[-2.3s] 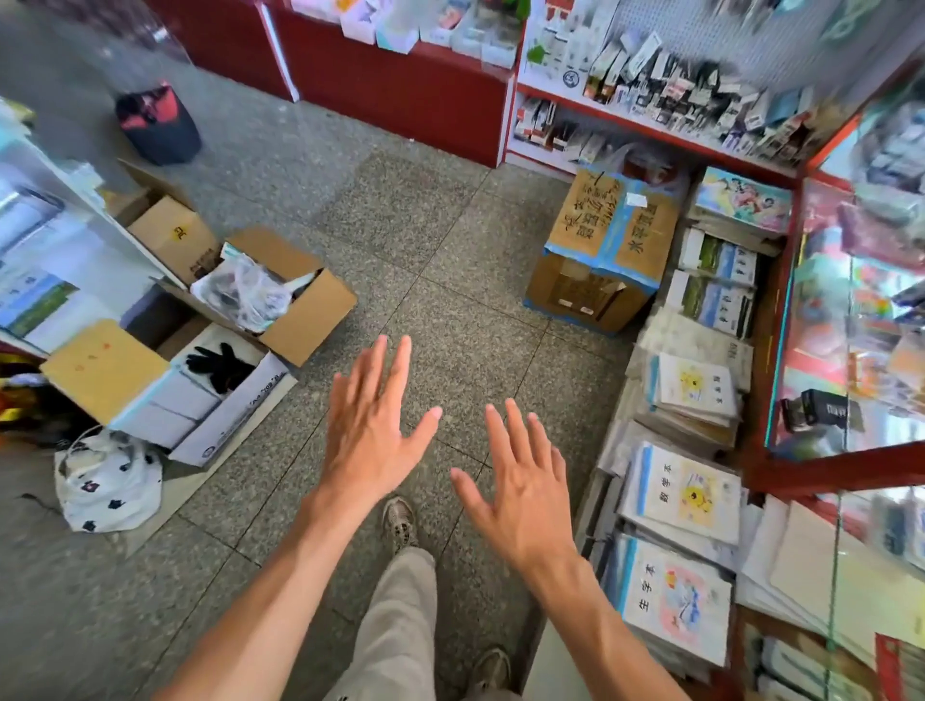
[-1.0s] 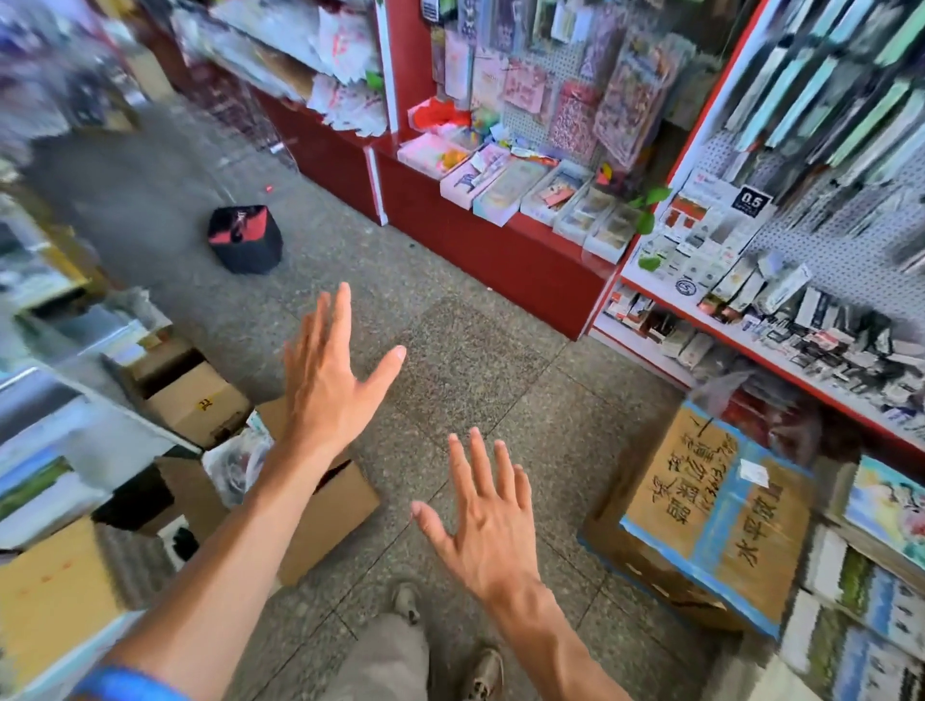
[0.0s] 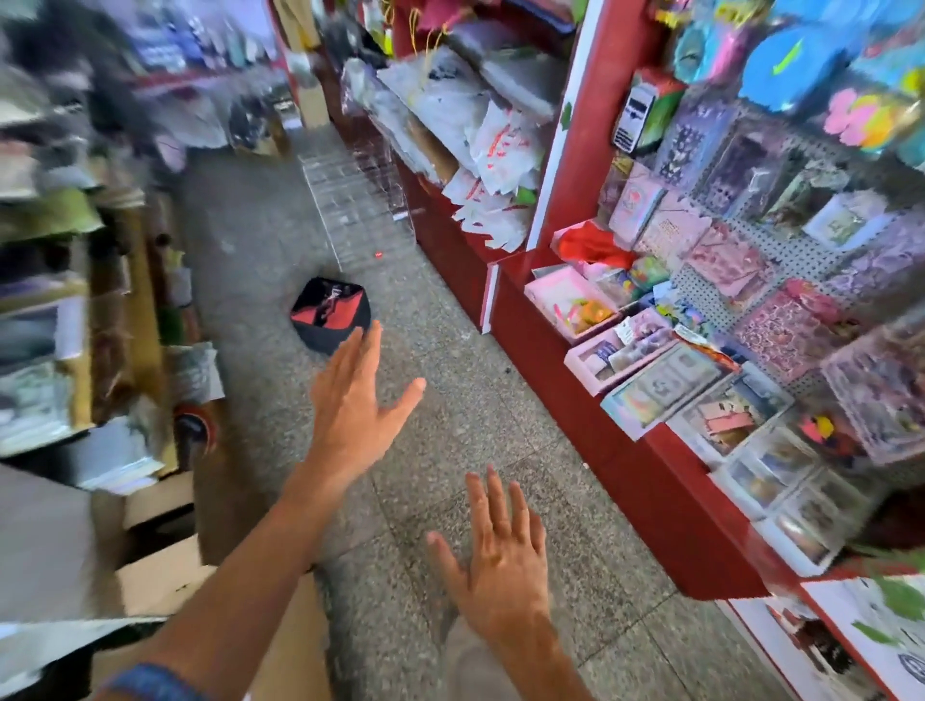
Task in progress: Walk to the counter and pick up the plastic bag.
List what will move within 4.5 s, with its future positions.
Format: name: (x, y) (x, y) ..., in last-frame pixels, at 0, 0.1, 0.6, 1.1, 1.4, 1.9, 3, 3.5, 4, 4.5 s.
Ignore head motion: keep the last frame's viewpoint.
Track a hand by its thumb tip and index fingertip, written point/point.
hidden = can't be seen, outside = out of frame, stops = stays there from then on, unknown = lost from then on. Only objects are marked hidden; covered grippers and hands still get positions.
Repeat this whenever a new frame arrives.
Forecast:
left hand: (419, 381)/(371, 321) (430, 341)/(385, 289) (417, 207)/(381, 180) (373, 122)/(350, 110) (377, 87)/(358, 77) (402, 59)/(390, 45) (423, 64)/(435, 66) (430, 131)/(441, 128) (450, 202)/(459, 193) (442, 205)/(452, 192)
right hand: (437, 529)/(481, 466) (446, 473)/(479, 424) (444, 290)/(464, 280) (396, 176)/(418, 176) (392, 136)/(411, 137) (410, 100)/(429, 103) (404, 78)/(427, 97) (419, 142)/(439, 159) (433, 219)/(453, 223) (432, 226)/(452, 226)

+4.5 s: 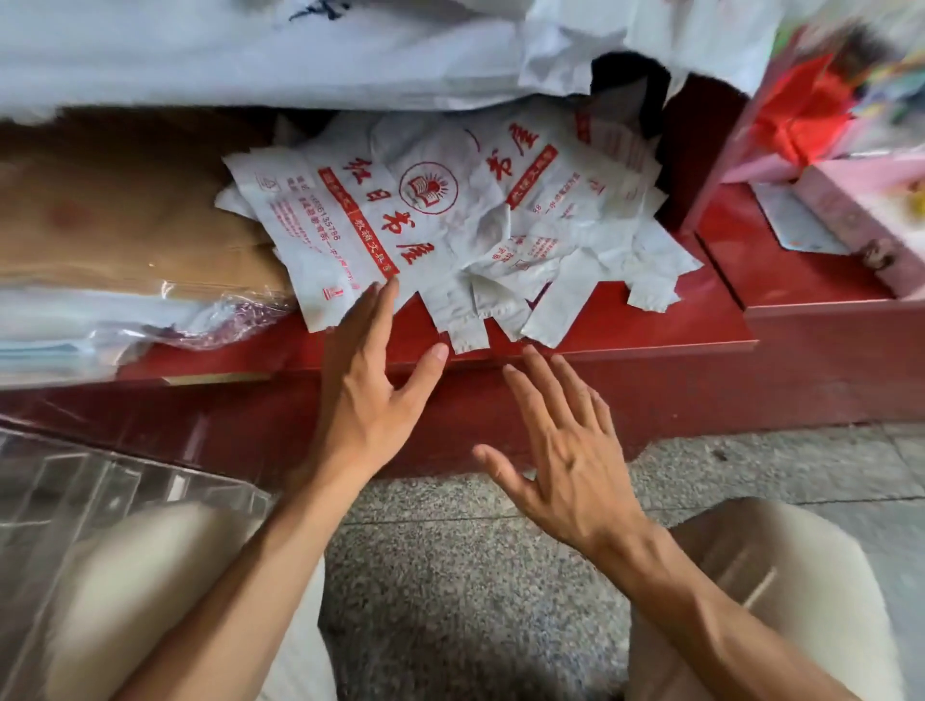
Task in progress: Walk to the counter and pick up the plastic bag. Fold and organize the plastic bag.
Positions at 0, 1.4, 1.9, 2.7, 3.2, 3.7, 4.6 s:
white plastic bag with red print: (373, 210) (370, 219) (431, 232) (467, 304) (485, 328) (486, 325) (497, 335)
left hand: (441, 348)/(391, 281) (394, 302)/(377, 232) (405, 321)/(434, 282) (512, 366)/(516, 372) (502, 284)/(508, 290) (396, 233)/(405, 231) (425, 265)/(427, 195)
right hand: (483, 445)/(516, 370) (492, 255)/(513, 206) (562, 175)/(541, 149) (536, 218)/(548, 171) (506, 293)/(504, 264) (516, 310)/(506, 267) (528, 259)/(534, 273)

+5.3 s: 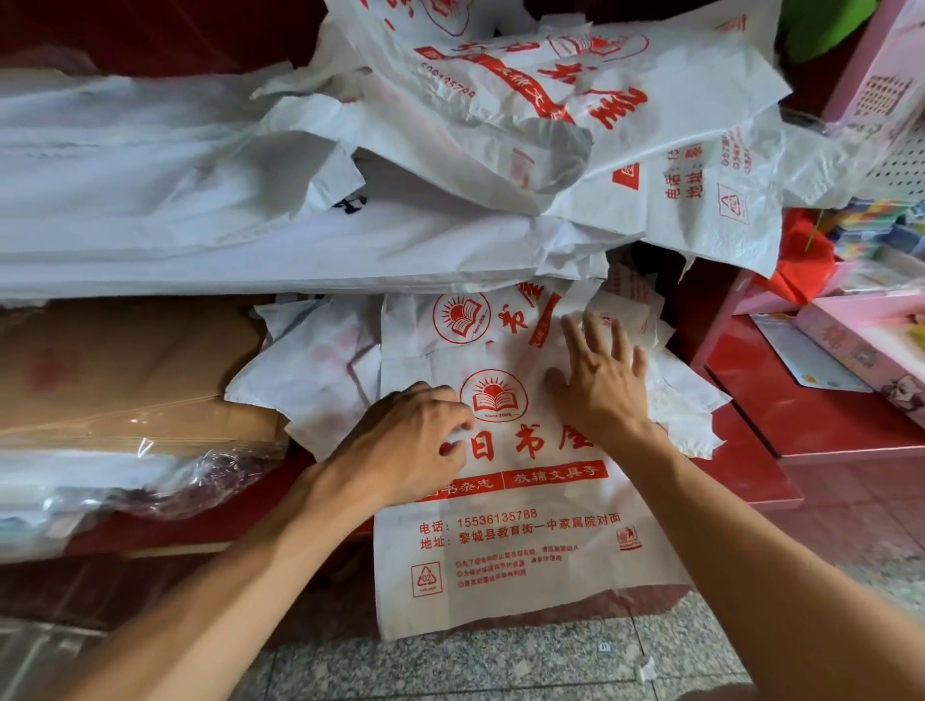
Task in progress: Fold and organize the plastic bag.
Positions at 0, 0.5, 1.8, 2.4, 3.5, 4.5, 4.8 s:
white plastic bag with red print: (506, 484) (511, 490) (504, 445) (516, 440) (511, 417) (529, 434) (525, 439)
left hand: (469, 432)/(479, 413) (514, 596)/(497, 489) (411, 456)/(380, 485) (478, 474)/(492, 410) (459, 463)/(477, 403) (424, 458)/(409, 412) (460, 442)/(457, 383)
right hand: (550, 368)/(568, 315) (519, 446)/(517, 419) (597, 437)/(626, 462) (589, 437)/(622, 459) (598, 464)/(570, 419) (644, 433)/(657, 442) (588, 409)/(585, 387)

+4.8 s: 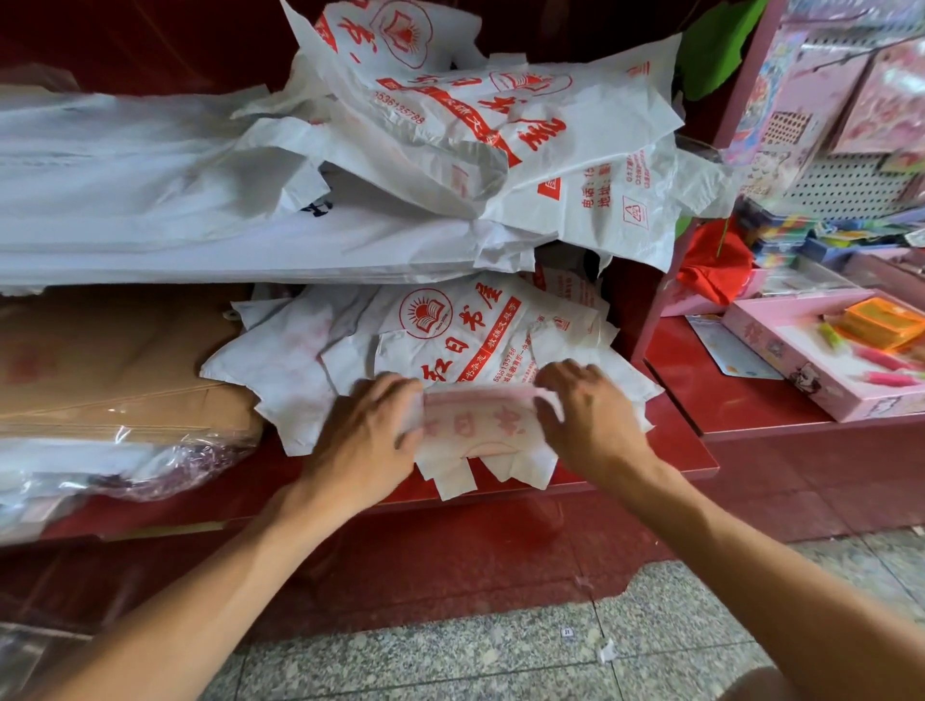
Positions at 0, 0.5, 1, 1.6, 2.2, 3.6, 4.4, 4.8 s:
white plastic bag with red print: (480, 422) (476, 423) (487, 386) (486, 418) (470, 414) (481, 414) (482, 399) (482, 395)
left hand: (420, 425)/(418, 373) (436, 454)/(429, 385) (407, 433)/(421, 371) (373, 449)/(407, 421) (379, 398)/(382, 389) (452, 494)/(465, 468) (468, 436)/(443, 414) (466, 446)/(463, 409)
right hand: (535, 394)/(533, 375) (521, 451)/(525, 387) (572, 382)/(582, 405) (582, 448)/(570, 418) (565, 442)/(537, 395) (483, 503)/(472, 446) (521, 422)/(521, 394) (519, 431)/(506, 419)

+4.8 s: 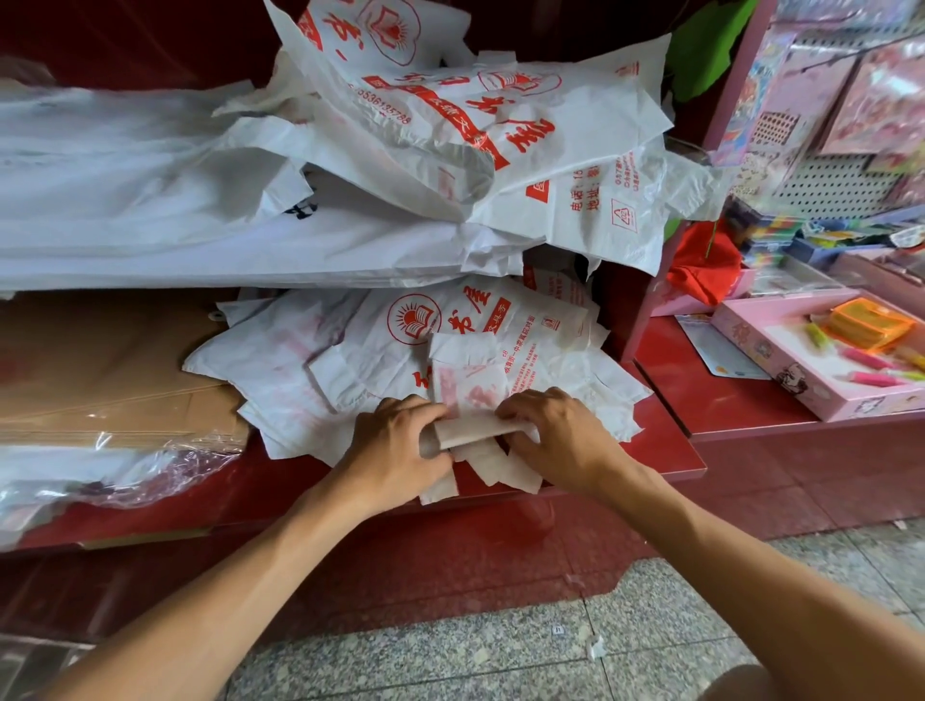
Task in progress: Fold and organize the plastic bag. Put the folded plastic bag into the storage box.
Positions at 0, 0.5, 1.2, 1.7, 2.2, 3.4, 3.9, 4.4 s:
white plastic bag with red print: (471, 397) (468, 419) (474, 422) (462, 429) (428, 379) hidden hidden hidden
left hand: (456, 449)/(452, 411) (453, 435)/(429, 428) (438, 422)/(451, 409) (451, 429)/(428, 407) (422, 394)/(419, 386) unknown
right hand: (508, 433)/(496, 421) (509, 430)/(503, 394) (505, 417)/(493, 383) (475, 412)/(489, 380) (441, 364)/(441, 379) unknown

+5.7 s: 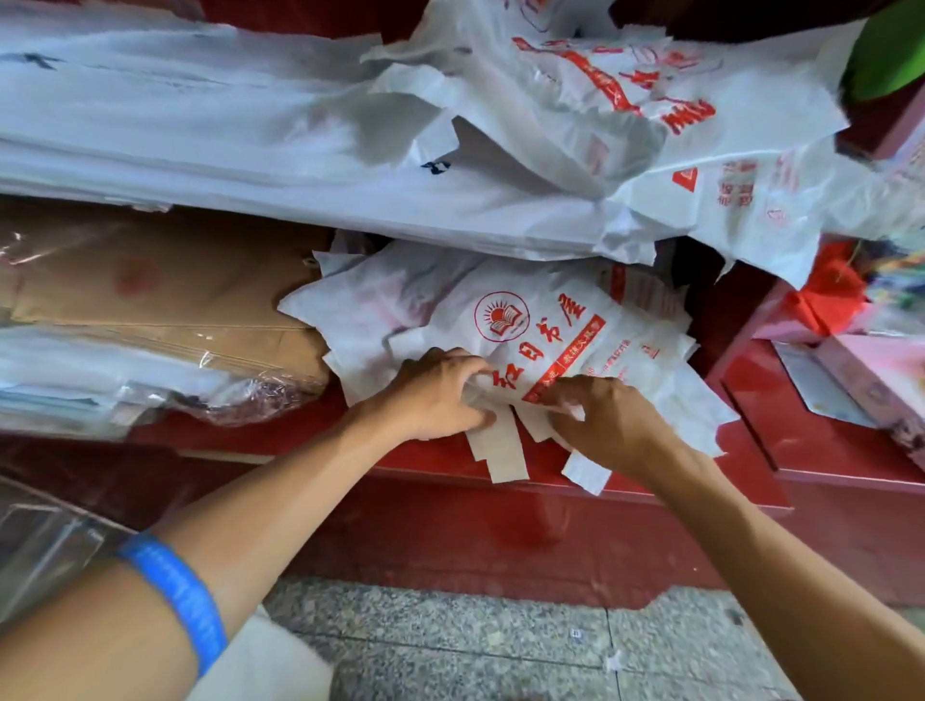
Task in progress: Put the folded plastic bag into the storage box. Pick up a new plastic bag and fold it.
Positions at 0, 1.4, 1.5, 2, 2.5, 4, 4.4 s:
white plastic bag with red print: (556, 354) (543, 485) (548, 488) (554, 496) (546, 490) (525, 470) (523, 453)
left hand: (487, 411)/(489, 363) (463, 375)/(463, 339) (463, 375)/(463, 355) (419, 376)/(438, 376) (425, 362)/(432, 313) (483, 416)/(459, 366) (468, 396)/(457, 356)
right hand: (558, 403)/(542, 387) (555, 411)/(558, 378) (573, 402)/(584, 362) (608, 363)/(613, 339) (582, 356)/(608, 302) (585, 411)/(608, 384) (613, 390)/(600, 373)

